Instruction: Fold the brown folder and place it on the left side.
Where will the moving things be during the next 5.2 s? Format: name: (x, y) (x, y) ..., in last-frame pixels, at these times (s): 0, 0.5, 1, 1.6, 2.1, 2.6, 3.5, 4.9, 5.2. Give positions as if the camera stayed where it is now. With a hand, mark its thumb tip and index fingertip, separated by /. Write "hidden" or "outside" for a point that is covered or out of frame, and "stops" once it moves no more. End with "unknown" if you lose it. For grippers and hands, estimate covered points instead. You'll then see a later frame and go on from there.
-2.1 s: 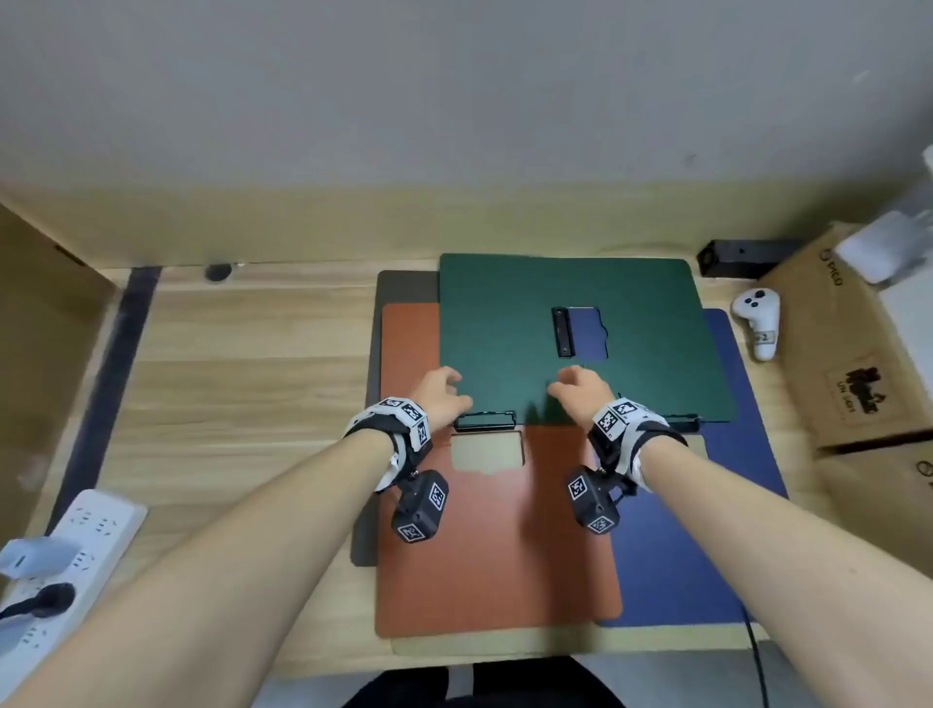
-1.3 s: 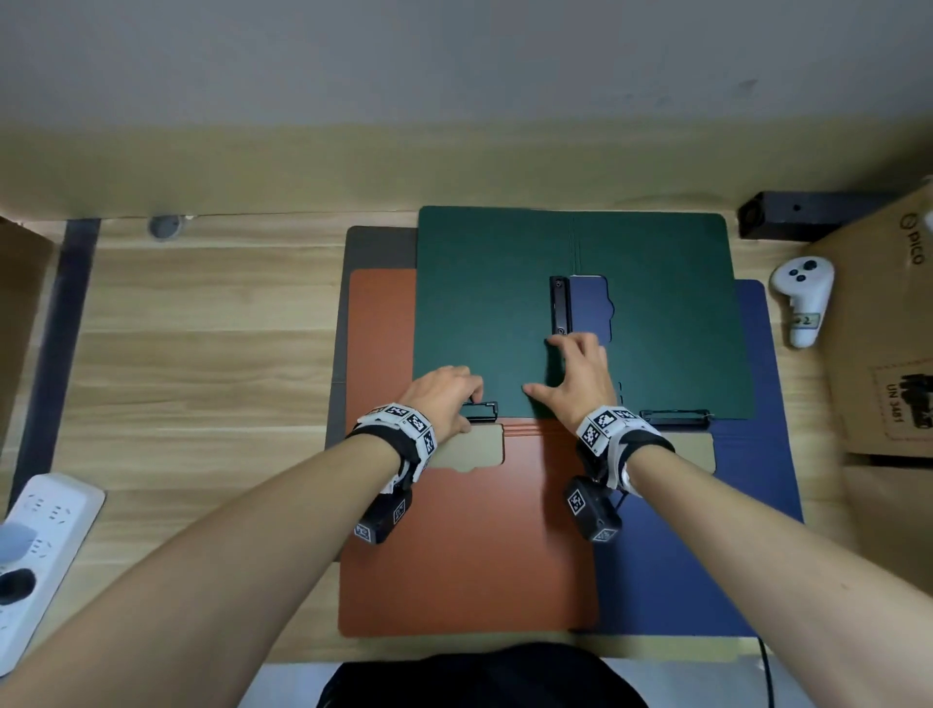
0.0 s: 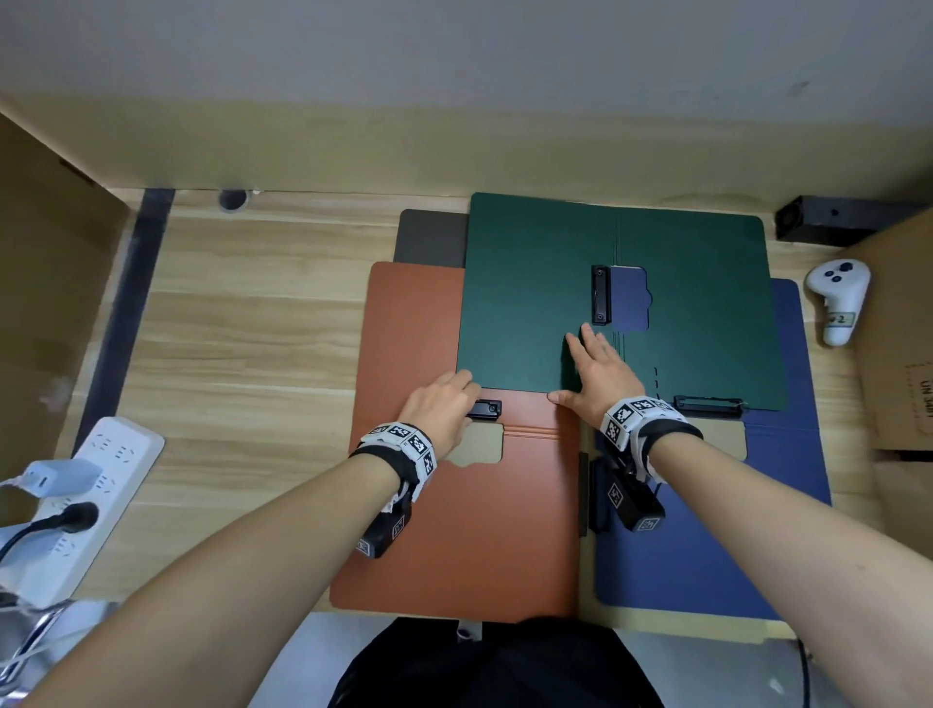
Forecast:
brown clipboard folder: (466, 470) (469, 464) (395, 486) (348, 497) (331, 519) (407, 449) (442, 421) (516, 441) (512, 430)
left hand: (470, 414)/(471, 395) (362, 451)/(342, 426) (311, 457)/(304, 438) (253, 431)/(253, 415) (265, 435)/(251, 422) (310, 399)/(311, 367) (299, 455)/(268, 455) (457, 455)/(448, 447) (433, 463)/(413, 440)
right hand: (551, 394)/(573, 331) (551, 449)/(576, 409) (511, 503)/(520, 471) (474, 428)/(491, 409) (437, 433)/(460, 433) (553, 415)/(570, 416) (585, 430)/(608, 444) (590, 428)/(577, 458) (579, 453)/(587, 466)

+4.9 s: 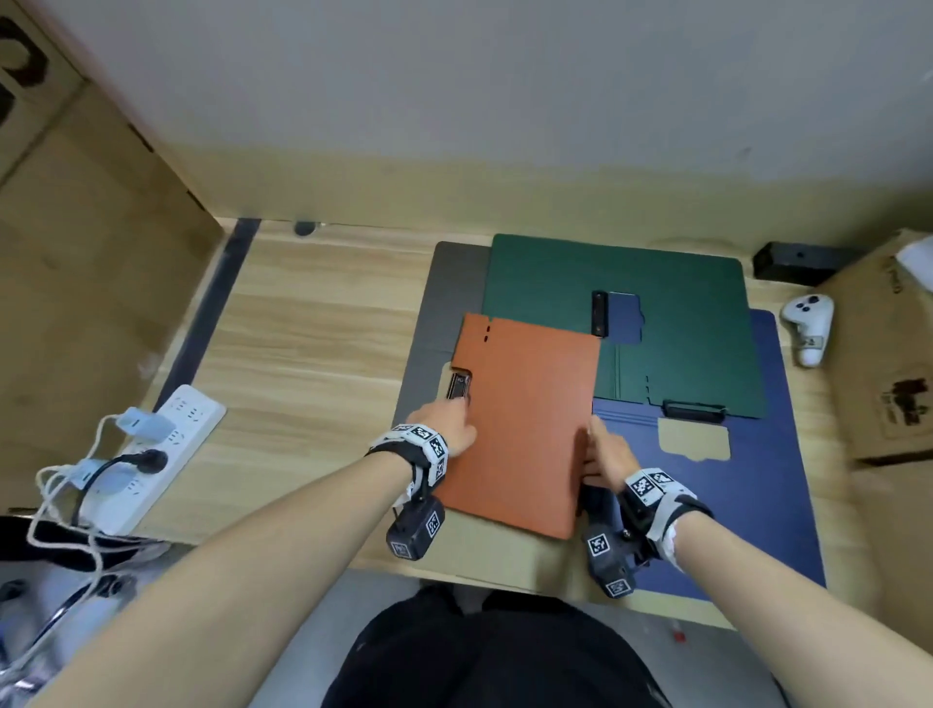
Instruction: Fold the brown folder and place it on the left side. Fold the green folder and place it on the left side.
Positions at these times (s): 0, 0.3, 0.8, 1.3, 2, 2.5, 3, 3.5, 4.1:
brown clipboard folder: (520, 423) (517, 415) (421, 359) (325, 347) (315, 347) (317, 340) stops
left hand: (468, 426)/(461, 422) (447, 437)/(431, 419) (365, 372)/(358, 377) (269, 349)/(266, 362) (289, 357)/(273, 342) (449, 376)/(446, 360) (525, 388)/(540, 348) (490, 407)/(528, 365) (578, 413)/(589, 378)
right hand: (584, 414)/(574, 443) (575, 439)/(582, 449) (488, 379)/(485, 383) (378, 358)/(389, 364) (387, 368)/(385, 368) (544, 417)/(545, 416) (695, 408)/(708, 382) (673, 417)/(684, 389) (683, 421)/(678, 401)

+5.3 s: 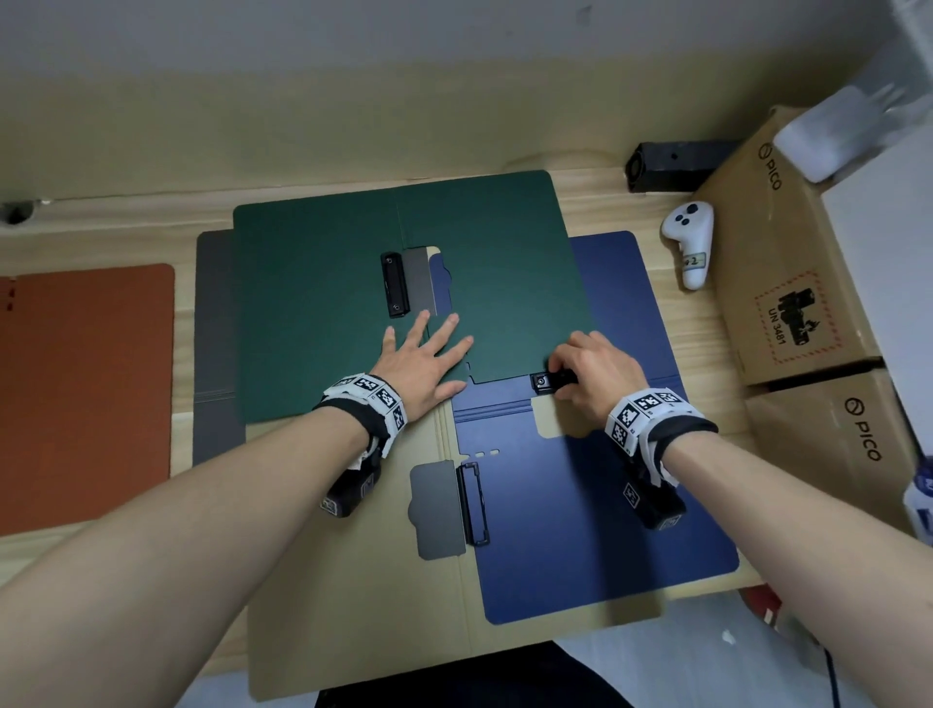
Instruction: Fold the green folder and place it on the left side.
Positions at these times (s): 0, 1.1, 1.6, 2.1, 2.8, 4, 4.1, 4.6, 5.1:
green clipboard folder: (411, 289) (374, 279) (336, 415) (345, 473) (375, 412) (365, 406) (388, 439) (439, 404) (437, 391)
left hand: (464, 379)/(467, 337) (190, 339)/(173, 331) (91, 358)/(70, 352) (231, 306)/(219, 299) (234, 497)/(182, 485) (212, 396)/(169, 392) (277, 360)/(246, 386) (360, 400)/(371, 414) (371, 438)/(361, 434)
right hand: (555, 390)/(556, 368) (519, 319)/(553, 311) (435, 334)/(463, 316) (362, 303)/(386, 283) (537, 385)/(551, 379) (427, 401)/(448, 367) (444, 385)/(460, 366) (522, 409)/(536, 400) (504, 439)/(521, 417)

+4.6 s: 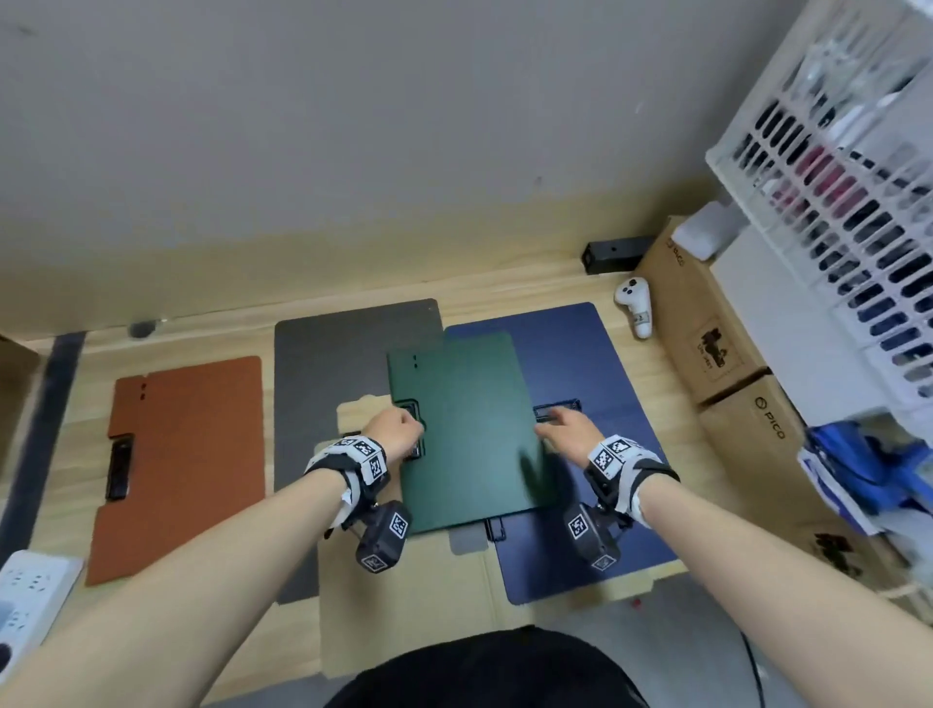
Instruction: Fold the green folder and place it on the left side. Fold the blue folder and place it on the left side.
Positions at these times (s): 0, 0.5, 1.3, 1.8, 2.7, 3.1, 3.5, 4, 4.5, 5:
green clipboard folder: (469, 431) (464, 425) (357, 419) (190, 462) (181, 453) stops
blue clipboard folder: (571, 409) (571, 409) (571, 409) (571, 409) (571, 409) (571, 409) (571, 409) (571, 409) (552, 425) (554, 424)
left hand: (415, 429)/(423, 439) (420, 464)/(411, 462) (305, 465)/(289, 454) (136, 514)/(114, 501) (119, 510)/(100, 485) (173, 479)/(162, 432) (321, 477)/(331, 440) (424, 479)/(437, 477) (503, 478)/(468, 497) (492, 492)/(476, 513)
right hand: (530, 427)/(539, 423) (519, 459)/(530, 440) (414, 463)/(436, 448) (252, 486)/(278, 465) (227, 484)/(265, 458) (307, 479)/(314, 475) (447, 499)/(446, 497) (537, 465)/(539, 460) (536, 424)/(546, 401) (528, 412)/(538, 405)

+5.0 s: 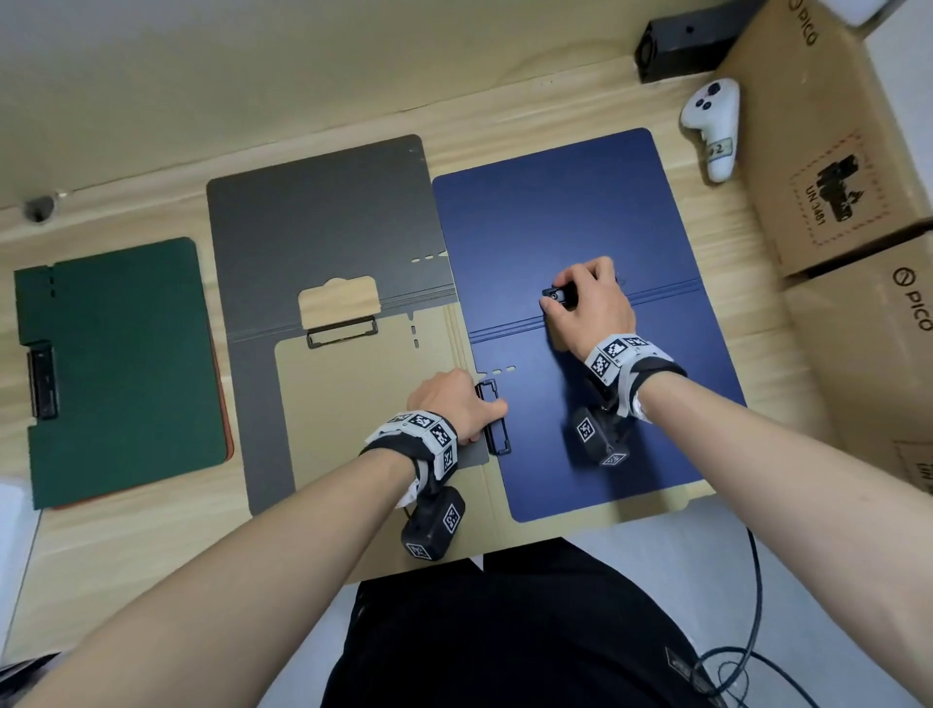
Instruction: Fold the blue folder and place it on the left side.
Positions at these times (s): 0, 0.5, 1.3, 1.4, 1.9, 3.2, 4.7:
blue clipboard folder: (580, 314) (580, 316) (609, 310) (611, 310) (609, 315) (379, 345) (360, 368)
left hand: (496, 406)/(476, 430) (508, 414)/(481, 432) (504, 412)/(485, 433) (502, 404)/(481, 431) (521, 356)/(513, 358) (272, 232)/(309, 215) (197, 430)/(196, 431)
right hand: (546, 302)/(560, 292) (548, 303)/(562, 292) (574, 298)/(587, 284) (581, 302)/(590, 281) (693, 332)/(720, 306) (517, 220)/(599, 151) (385, 393)/(403, 352)

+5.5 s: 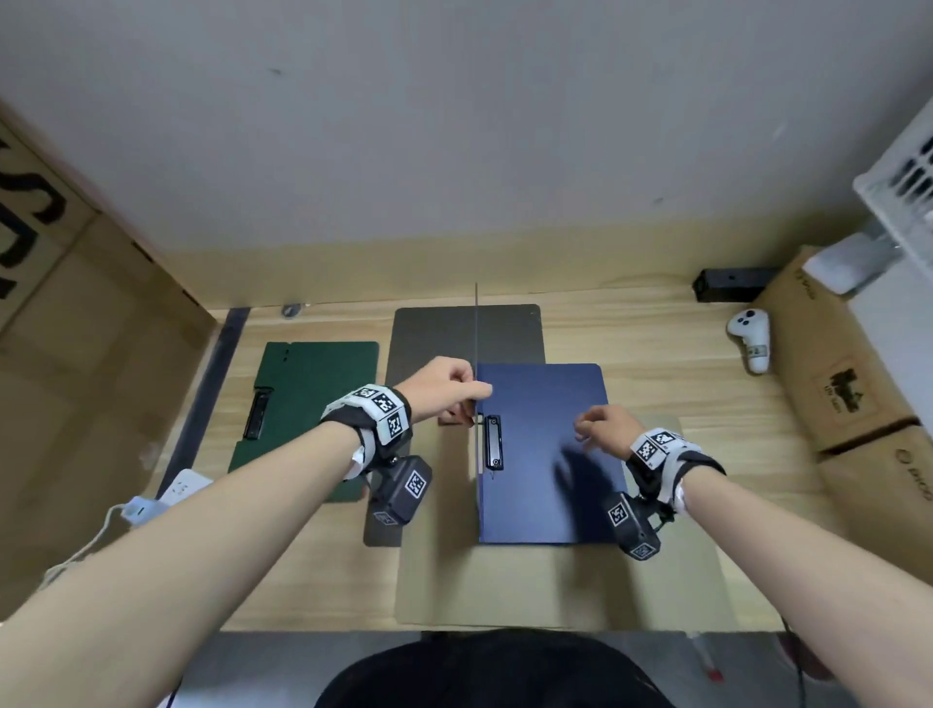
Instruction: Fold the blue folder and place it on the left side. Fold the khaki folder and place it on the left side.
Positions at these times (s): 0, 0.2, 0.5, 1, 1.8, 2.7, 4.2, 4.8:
blue clipboard folder: (536, 450) (550, 443) (556, 448) (534, 440) (327, 404) (304, 411) (307, 405) (307, 405)
khaki clipboard folder: (554, 562) (554, 562) (554, 562) (554, 562) (554, 562) (554, 562) (546, 513) (556, 531)
left hand: (488, 388)/(469, 395) (546, 390)/(539, 407) (503, 450)/(504, 451) (488, 497)/(473, 480) (269, 463)/(260, 447) (234, 461)/(235, 429) (467, 419)/(456, 414) (467, 420)/(457, 415)
right hand: (582, 433)/(581, 437) (607, 426)/(603, 434) (620, 454)/(620, 464) (584, 487)/(601, 476) (374, 449)/(389, 440) (362, 440)/(369, 427) (504, 423)/(506, 413) (504, 443)/(511, 430)

